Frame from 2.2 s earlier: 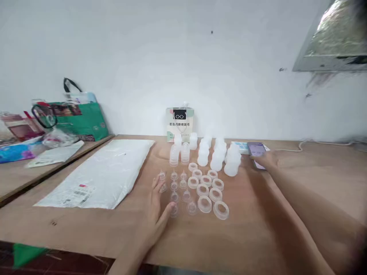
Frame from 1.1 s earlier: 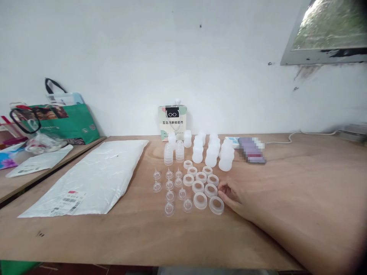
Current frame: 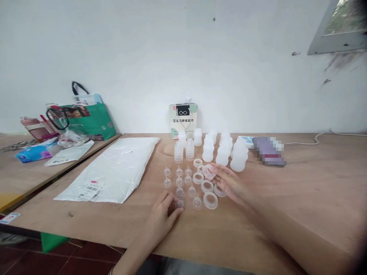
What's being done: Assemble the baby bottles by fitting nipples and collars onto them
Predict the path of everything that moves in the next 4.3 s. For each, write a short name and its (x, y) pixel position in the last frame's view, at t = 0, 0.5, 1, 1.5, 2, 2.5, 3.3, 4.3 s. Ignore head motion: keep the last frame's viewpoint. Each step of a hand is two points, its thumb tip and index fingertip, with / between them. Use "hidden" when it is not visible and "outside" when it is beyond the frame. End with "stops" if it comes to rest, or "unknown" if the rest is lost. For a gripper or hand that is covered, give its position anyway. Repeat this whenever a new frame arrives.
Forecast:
translucent bottle collar: (209, 172) (208, 172) (207, 175) (207, 180) (210, 178) (207, 177) (210, 184) (209, 178)
clear silicone nipple: (179, 203) (199, 170) (202, 175) (206, 178) (210, 177) (207, 175) (211, 182) (209, 176)
left hand: (180, 207)/(179, 205) (203, 173)/(206, 165) (211, 181)/(205, 177) (214, 180)/(208, 176) (215, 189)/(215, 170) (214, 185)/(211, 170) (217, 191)/(214, 177) (216, 188)/(214, 173)
right hand: (212, 169)/(209, 167) (214, 168)/(211, 168) (212, 172)/(208, 172) (209, 177)/(207, 175) (210, 180)/(209, 175) (210, 180)/(207, 175) (210, 183)/(208, 180) (208, 176)/(205, 173)

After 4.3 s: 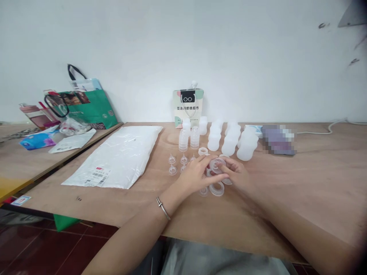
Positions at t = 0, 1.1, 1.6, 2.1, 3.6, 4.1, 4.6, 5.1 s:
translucent bottle collar: (217, 165) (208, 155) (200, 149) (203, 151) (207, 152) (209, 155) (217, 147) (214, 147)
clear silicone nipple: (216, 163) (205, 154) (196, 147) (198, 149) (203, 149) (206, 152) (214, 141) (211, 141)
frosted baby bottle: (247, 148) (258, 143) (216, 160) (221, 159) (224, 169) (222, 176) (225, 164) (223, 163)
left hand: (225, 175)/(222, 160) (203, 148)/(208, 146) (198, 146)/(197, 142) (204, 150)/(204, 145) (208, 154)/(207, 150) (212, 159)/(214, 153) (188, 134)/(181, 129) unknown
right hand: (216, 163)/(212, 161) (246, 146)/(261, 139) (216, 167)/(216, 151) (225, 165)/(222, 152) (227, 163)/(215, 163) (218, 178)/(214, 173) (219, 170)/(216, 157) (218, 172)/(215, 157)

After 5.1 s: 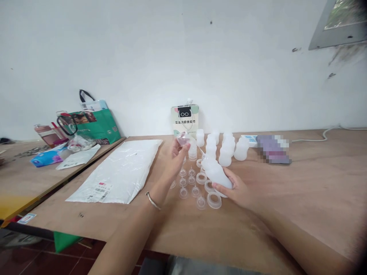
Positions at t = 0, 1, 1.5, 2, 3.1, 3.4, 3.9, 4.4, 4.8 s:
translucent bottle collar: (207, 160) (205, 164) (239, 152) (262, 144) (259, 148) stops
clear silicone nipple: (204, 155) (201, 158) (238, 148) (264, 140) (261, 142) stops
frosted baby bottle: (217, 175) (215, 181) (241, 166) (258, 155) (255, 158) stops
clear bottle cap: (184, 149) (200, 157) (238, 146) (264, 139) (262, 142) stops
translucent bottle collar: (214, 200) (214, 200) (214, 200) (214, 200) (214, 201) (214, 177) (212, 170) (210, 176) (208, 177)
clear silicone nipple: (201, 202) (201, 202) (201, 202) (201, 202) (201, 202) (196, 181) (201, 168) (205, 173) (206, 175)
right hand: (213, 184)/(211, 169) (210, 188)/(208, 179) unknown

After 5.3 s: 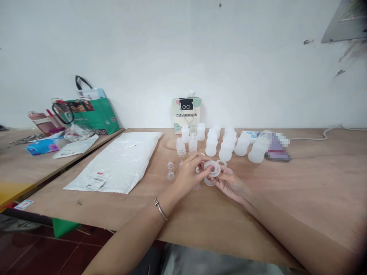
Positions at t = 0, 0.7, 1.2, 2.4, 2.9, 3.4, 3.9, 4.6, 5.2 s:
translucent bottle collar: (212, 169) (215, 172) (215, 172) (212, 173) (210, 168) (208, 166) (206, 165) (199, 156) (202, 154)
clear silicone nipple: (211, 168) (215, 172) (215, 171) (212, 171) (211, 167) (209, 165) (207, 164) (195, 156) (198, 152)
frosted baby bottle: (226, 150) (226, 150) (226, 150) (226, 150) (226, 150) (226, 150) (226, 149) (215, 164) (219, 164)
left hand: (213, 168)/(214, 161) (221, 179)/(218, 166) (221, 178)/(216, 169) (221, 177)/(214, 168) (218, 176)/(214, 154) (215, 172)/(213, 157) (214, 172)/(211, 151) (191, 148)/(195, 149) (207, 158)/(205, 151)
right hand: (214, 171)/(211, 165) (214, 174)/(213, 171) (215, 175)/(213, 170) (214, 173)/(215, 173) (217, 167)/(212, 162) (232, 150)/(240, 145) (224, 149)/(231, 148) (214, 173)/(214, 158) (216, 171)/(215, 156)

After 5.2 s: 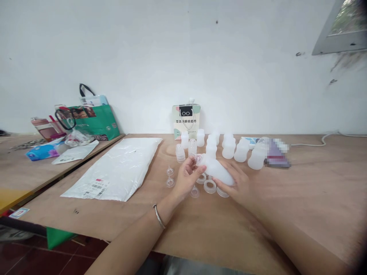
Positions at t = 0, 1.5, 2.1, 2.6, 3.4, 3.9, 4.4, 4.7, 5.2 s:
translucent bottle collar: (201, 161) (201, 164) (202, 163) (202, 164) (206, 167) (217, 157) (215, 160) (212, 163) (205, 163)
clear silicone nipple: (197, 159) (197, 161) (198, 159) (199, 160) (204, 162) (216, 150) (213, 154) (209, 156) (202, 157)
frosted baby bottle: (218, 172) (217, 178) (217, 178) (216, 185) (219, 192) (224, 178) (223, 181) (221, 183) (218, 183)
clear bottle cap: hidden (181, 150) (181, 150) (181, 150) (181, 150) (181, 150) (187, 146) (191, 143) (200, 153)
left hand: (206, 165)/(204, 158) (204, 165)/(208, 161) (203, 163)/(207, 160) (201, 163)/(210, 161) (206, 168)/(215, 166) (173, 146)/(172, 141) unknown
right hand: (216, 178)/(214, 163) (212, 185)/(213, 173) (211, 186)/(215, 171) (218, 176)/(208, 181) (215, 185)/(207, 187) (220, 174)/(213, 171) (217, 176)/(211, 173) (215, 179)/(210, 175) (212, 183)/(209, 180)

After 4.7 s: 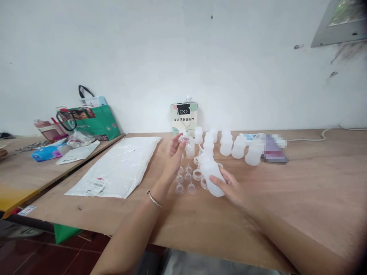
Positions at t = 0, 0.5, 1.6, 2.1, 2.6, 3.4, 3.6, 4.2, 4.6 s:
translucent bottle collar: (206, 159) (199, 159) (223, 144) (284, 148) (279, 149) (271, 152) stops
clear silicone nipple: (203, 153) (196, 154) (224, 137) (288, 145) (283, 145) (274, 144) stops
frosted baby bottle: (213, 178) (211, 178) (222, 163) (275, 156) (272, 158) (265, 163) stops
clear bottle cap: (185, 141) (193, 150) (224, 135) (289, 144) (285, 144) (274, 143) stops
translucent bottle collar: hidden hidden (219, 185) (219, 185) (219, 185) (220, 184) (219, 184) (210, 159) (208, 167)
left hand: (185, 140)/(184, 134) (195, 153)/(195, 144) (209, 170)/(196, 140) (197, 159)/(196, 146) (199, 160)/(198, 147) (198, 161)/(205, 160) (201, 166)/(204, 173) (196, 195)/(196, 184) (195, 188)/(199, 185)
right hand: (210, 175)/(206, 171) (207, 178)/(205, 176) (218, 165)/(217, 156) (259, 156)/(281, 155) unknown

